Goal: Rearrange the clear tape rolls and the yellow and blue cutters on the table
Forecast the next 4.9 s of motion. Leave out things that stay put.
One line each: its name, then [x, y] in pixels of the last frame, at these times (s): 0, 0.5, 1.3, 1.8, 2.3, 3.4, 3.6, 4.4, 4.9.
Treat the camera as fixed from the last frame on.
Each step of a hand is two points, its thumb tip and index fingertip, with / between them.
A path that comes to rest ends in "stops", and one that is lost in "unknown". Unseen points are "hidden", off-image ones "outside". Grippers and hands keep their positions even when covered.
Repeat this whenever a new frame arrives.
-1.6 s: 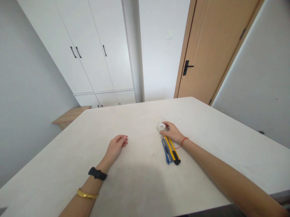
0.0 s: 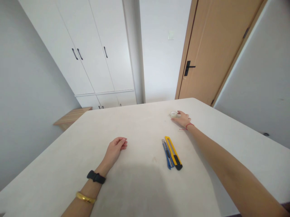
yellow utility cutter: [173, 153] [173, 153] [181, 137] [181, 125] [180, 125] [184, 130] stops
blue utility cutter: [168, 154] [168, 154] [180, 145] [182, 132] stops
left hand: [127, 139]/[126, 140] [127, 139]/[126, 140] [127, 140]/[126, 141] [127, 140]/[126, 141] [127, 140]/[126, 140] [133, 146]/[133, 140] [119, 136]/[120, 136] [120, 137]/[120, 139] [121, 138]/[122, 140]
right hand: [172, 119]/[177, 112] [170, 147]/[168, 134] [180, 151]/[173, 141] [181, 137]/[175, 131] [181, 135]/[175, 130] [157, 146]/[154, 140] [167, 129]/[167, 130] [164, 132]/[166, 131] [164, 132]/[165, 132]

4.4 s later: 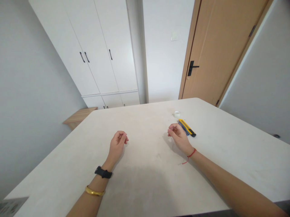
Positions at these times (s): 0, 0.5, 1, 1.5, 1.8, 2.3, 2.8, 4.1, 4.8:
clear tape roll: [177, 113] [177, 113] [177, 113] [177, 113] [177, 113] [177, 113] [177, 113] [167, 115] [145, 131]
clear tape roll: [177, 115] [177, 115] [177, 115] [177, 115] [177, 115] [177, 115] [177, 115] [167, 116] [145, 133]
clear tape roll: [176, 116] [176, 116] [176, 116] [176, 116] [176, 116] [176, 116] [176, 116] [167, 118] [145, 134]
left hand: [126, 133]/[126, 136] [127, 134]/[128, 136] [129, 135]/[130, 137] [130, 135]/[131, 136] [128, 135]/[131, 137] [128, 135]/[130, 138] [128, 135]/[130, 138] [129, 134]/[131, 137] [138, 142]/[136, 132]
right hand: [168, 129]/[170, 129] [168, 130]/[169, 130] [167, 131]/[169, 131] [166, 132]/[167, 133] [166, 133]/[167, 133] [165, 134]/[166, 134] [166, 134]/[166, 134] [166, 119]/[166, 114] [147, 139]/[147, 130]

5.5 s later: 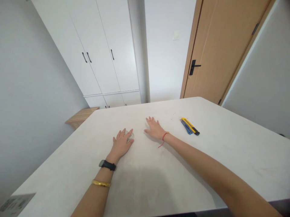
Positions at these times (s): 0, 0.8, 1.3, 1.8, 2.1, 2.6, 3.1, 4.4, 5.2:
yellow utility cutter: [191, 126] [160, 140] [131, 154] [117, 144] [115, 142] [118, 142] stops
blue utility cutter: [187, 127] [156, 143] [126, 162] [112, 147] [111, 143] [114, 144] stops
clear tape roll: [129, 136] [116, 129] stops
clear tape roll: [130, 139] [123, 132] stops
clear tape roll: [130, 140] [129, 131] stops
left hand: [131, 139]/[130, 130] [159, 160]/[155, 139] [132, 167]/[134, 147] [121, 151]/[122, 138] [118, 145]/[119, 132] [153, 136]/[154, 130] [121, 126]/[123, 129] [129, 129]/[129, 134] [130, 129]/[130, 133]
right hand: [144, 131]/[145, 119] [155, 148]/[154, 138] [127, 168]/[128, 145] [115, 151]/[117, 138] [116, 149]/[115, 135] [162, 136]/[157, 131] [187, 120]/[183, 123] [176, 120]/[179, 128] [177, 122]/[180, 131]

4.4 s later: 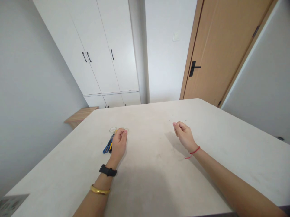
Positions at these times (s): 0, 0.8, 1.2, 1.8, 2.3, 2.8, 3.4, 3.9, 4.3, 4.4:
yellow utility cutter: [112, 144] [112, 144] [112, 144] [112, 144] [112, 144] [119, 144] [152, 149] stops
blue utility cutter: [108, 145] [108, 145] [108, 145] [108, 145] [108, 145] [113, 150] [145, 159] [142, 150] stops
clear tape roll: [113, 130] [113, 130] [113, 130] [113, 130] [113, 130] [131, 131] [151, 132] stops
clear tape roll: [117, 135] [117, 135] [117, 135] [117, 135] [117, 135] [142, 135] [159, 135] stops
clear tape roll: [127, 131] [127, 131] [127, 131] [127, 131] [127, 131] [143, 134] [160, 139] [163, 137] stops
left hand: [126, 130]/[126, 135] [127, 130]/[127, 134] [125, 129]/[126, 134] [127, 129]/[127, 132] [115, 129]/[116, 126] [121, 132]/[123, 130] [157, 139]/[154, 132] [140, 135]/[139, 127] [116, 130]/[116, 131] [115, 130]/[115, 133]
right hand: [174, 122]/[176, 130] [174, 124]/[177, 133] [175, 124]/[178, 133] [170, 127]/[174, 136] [137, 133]/[136, 127] [123, 137]/[121, 131] [159, 140]/[155, 133] [159, 138]/[159, 126] [183, 120]/[182, 122] [186, 119]/[185, 126]

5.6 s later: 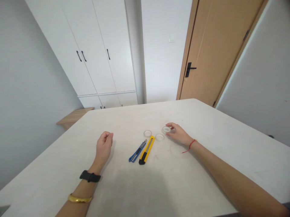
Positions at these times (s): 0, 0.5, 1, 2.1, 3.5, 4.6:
clear tape roll: [166, 129] [168, 129] [168, 129] [159, 133] [168, 128] hidden
clear tape roll: [159, 137] [159, 137] [159, 137] [159, 137] [167, 130] hidden
right hand: [167, 133]/[165, 126] [168, 133]/[167, 126] [169, 133]/[167, 124] [160, 139]/[158, 131] [169, 132]/[167, 126] [150, 134]/[147, 126]

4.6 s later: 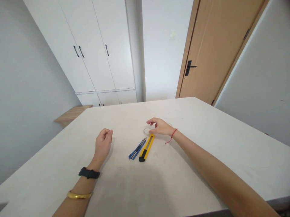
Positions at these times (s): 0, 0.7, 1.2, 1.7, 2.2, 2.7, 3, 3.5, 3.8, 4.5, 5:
clear tape roll: [147, 131] [147, 130] [161, 117] [169, 123] [169, 123] [168, 124] [168, 124] [168, 124] [168, 124] [168, 124] hidden
right hand: [150, 131]/[147, 124] [148, 134]/[146, 128] [161, 121]/[159, 115] [170, 127]/[167, 121] [169, 127]/[166, 122] [169, 127]/[166, 122] [169, 128]/[166, 122] [169, 130]/[167, 121] [169, 131]/[166, 121] [169, 131]/[166, 120] [154, 138]/[149, 129]

